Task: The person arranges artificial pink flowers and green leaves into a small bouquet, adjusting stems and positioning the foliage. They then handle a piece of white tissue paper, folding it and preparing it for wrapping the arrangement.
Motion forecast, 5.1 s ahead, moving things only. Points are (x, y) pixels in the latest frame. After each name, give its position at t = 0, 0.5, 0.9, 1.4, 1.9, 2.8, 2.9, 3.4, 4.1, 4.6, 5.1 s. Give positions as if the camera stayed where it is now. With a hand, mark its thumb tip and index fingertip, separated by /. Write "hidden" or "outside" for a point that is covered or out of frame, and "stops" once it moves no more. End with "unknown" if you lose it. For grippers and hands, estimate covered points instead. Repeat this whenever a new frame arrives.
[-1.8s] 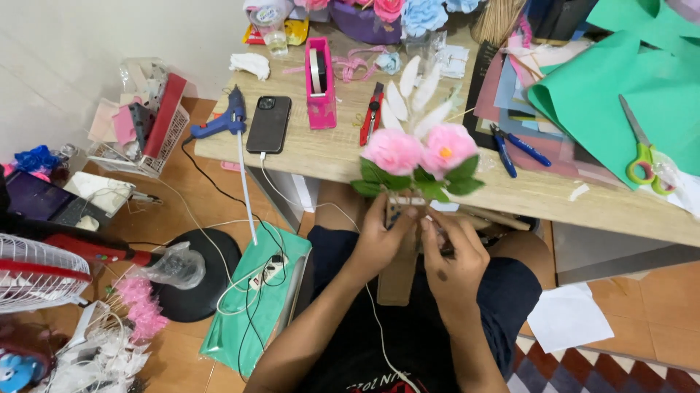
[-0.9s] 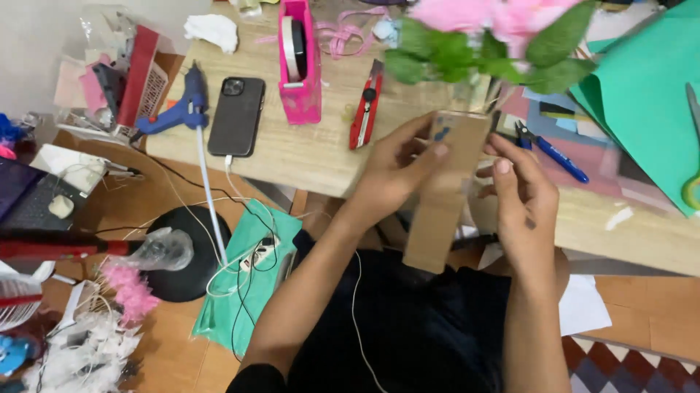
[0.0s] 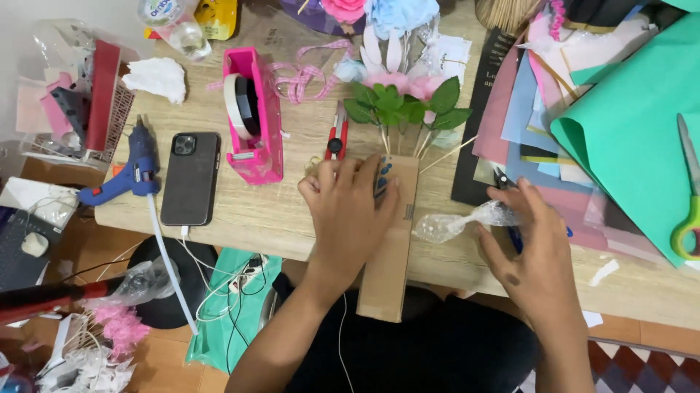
clear bubble wrap bow: (472, 218) (426, 195) (402, 162) (406, 158) (502, 137) (501, 158) stops
white tissue paper piece: hidden hidden hidden hidden hidden hidden hidden hidden outside (454, 216) (461, 369)
left hand: (391, 178)/(378, 158) (411, 219)/(409, 174) (382, 159)/(380, 168) (365, 151)/(362, 153) (359, 141)/(354, 152) outside outside outside outside/(373, 2) (426, 254)/(397, 264) outside
right hand: (475, 233)/(509, 181) (450, 204)/(445, 195) (425, 177)/(435, 135) (440, 159)/(455, 150) (566, 131)/(575, 131) (576, 149)/(576, 141) (571, 148)/(575, 137) (573, 145)/(578, 135) (534, 149)/(567, 89) (498, 256)/(507, 242) (463, 356)/(460, 351)

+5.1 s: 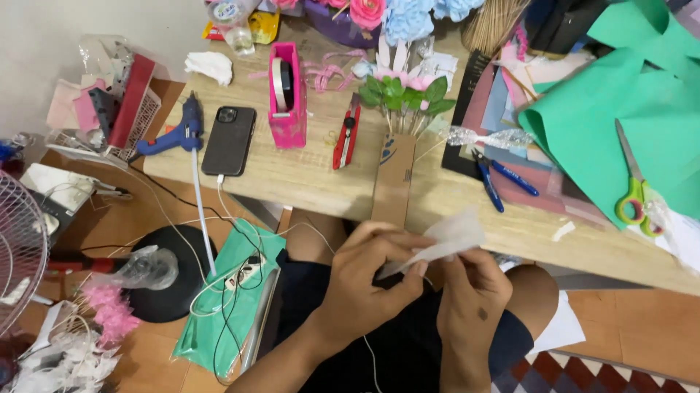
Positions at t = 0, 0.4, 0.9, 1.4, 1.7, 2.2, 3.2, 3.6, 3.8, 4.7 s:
white tissue paper piece: (446, 238) (403, 276) (409, 298) (431, 315) (431, 314) (422, 318) (428, 303) (406, 292) (389, 290) (401, 313)
left hand: (425, 258)/(415, 260) (378, 288)/(377, 290) (379, 314)/(396, 297) (416, 326)/(417, 286) (415, 324)/(414, 281) (415, 318)/(414, 280) (414, 326)/(384, 319) (403, 307)/(375, 314) (398, 305)/(370, 313) (386, 307)/(397, 301)
right hand: (449, 251)/(446, 249) (427, 287)/(427, 284) (413, 304)/(412, 279) (450, 330)/(448, 309) (453, 328)/(445, 322) (428, 328)/(426, 323) (393, 343)/(438, 275) (371, 349)/(440, 280) (384, 329)/(428, 276) (416, 306)/(418, 297)

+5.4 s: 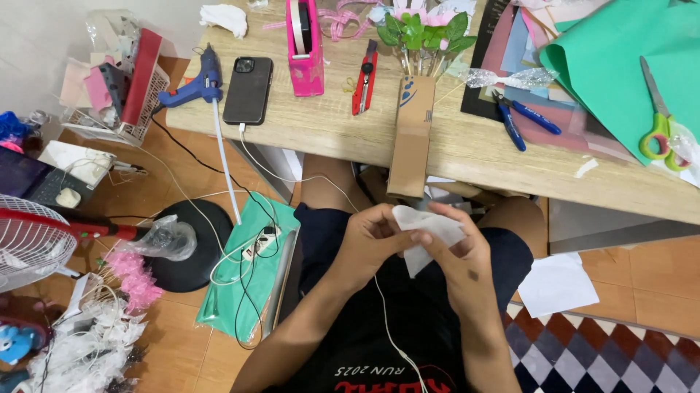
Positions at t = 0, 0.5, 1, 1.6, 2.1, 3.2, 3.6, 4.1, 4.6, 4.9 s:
white tissue paper piece: (425, 231) (434, 242) (442, 245) (437, 213) (445, 213) (449, 235) (458, 212) (453, 225) (456, 212) (445, 205)
left hand: (422, 236)/(411, 230) (411, 237)/(416, 229) (417, 242)/(422, 234) (414, 229)/(417, 220) (425, 236)/(425, 227) (420, 244)/(407, 227) (435, 230)/(432, 221) (425, 238)/(422, 250) (429, 232)/(431, 226) (417, 217)/(422, 211)
right hand: (426, 236)/(433, 211) (444, 223)/(438, 213) (455, 209)/(444, 206) (431, 234)/(435, 219) (425, 229)/(425, 222) (427, 245)/(470, 198) (438, 224)/(461, 193) (428, 238)/(458, 185) (441, 229)/(475, 201) (428, 213)/(461, 191)

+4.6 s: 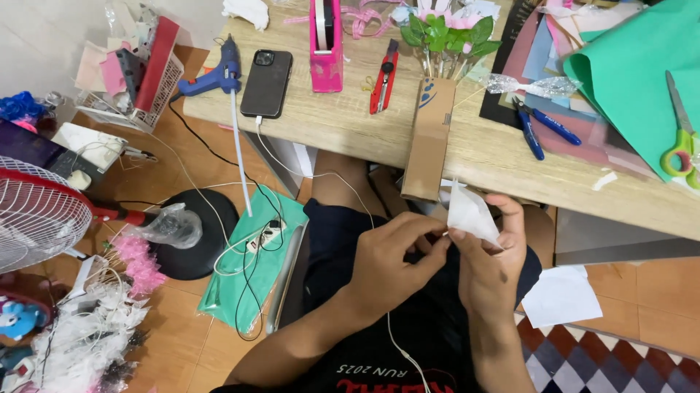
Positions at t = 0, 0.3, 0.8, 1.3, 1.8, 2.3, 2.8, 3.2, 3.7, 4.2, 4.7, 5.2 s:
white tissue paper piece: (470, 216) (461, 209) (428, 129) (289, 27) (306, 33) (306, 27) (320, 40) (348, 33) (349, 34) (425, 75) (461, 99) (468, 122)
pink tape dispenser: (326, 42) (326, 42) (326, 42) (326, 42) (326, 42) (315, 30) (315, 31) (322, 34) stops
left hand: (444, 235)/(447, 229) (434, 220)/(439, 214) (408, 144)/(408, 152) (290, 55)/(290, 51) (304, 57)/(308, 58) (302, 48)/(305, 49) (310, 62)/(313, 62) (329, 50)/(335, 51) (333, 53)/(334, 55) (400, 91)/(404, 91) (428, 115)/(439, 111) (435, 137)/(442, 143)
right hand: (453, 233)/(489, 206) (442, 215)/(477, 195) (408, 144)/(441, 83) (339, 31)/(333, 46) (327, 43)/(329, 53) (330, 58)/(334, 67) (350, 80)/(349, 78) (367, 69)/(364, 74) (376, 75)/(375, 76) (414, 102)/(405, 102) (435, 124)/(425, 100) (438, 149)/(441, 134)

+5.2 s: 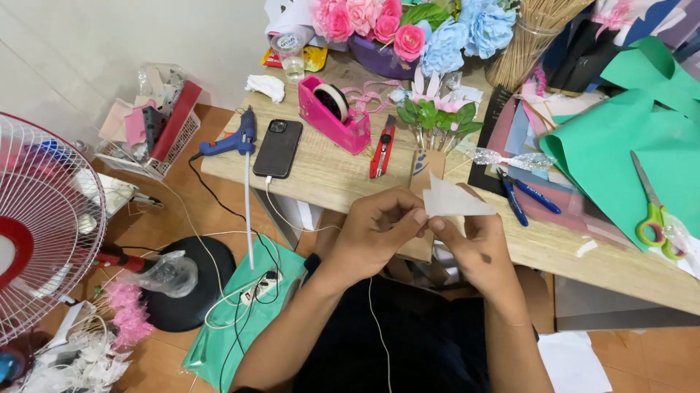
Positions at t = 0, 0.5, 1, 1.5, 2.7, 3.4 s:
white tissue paper piece: (454, 200) (456, 270) (461, 281) (456, 285) (474, 282) (479, 302)
left hand: (425, 213)/(432, 219) (428, 268)/(419, 271) (431, 273)/(423, 277) (432, 278)/(420, 279) (437, 279)/(432, 273) (431, 245)/(427, 228)
right hand: (430, 220)/(432, 207) (429, 282)/(434, 267) (438, 284)/(447, 284) (416, 311)/(427, 288) (444, 273)/(449, 273) (456, 279)/(462, 288)

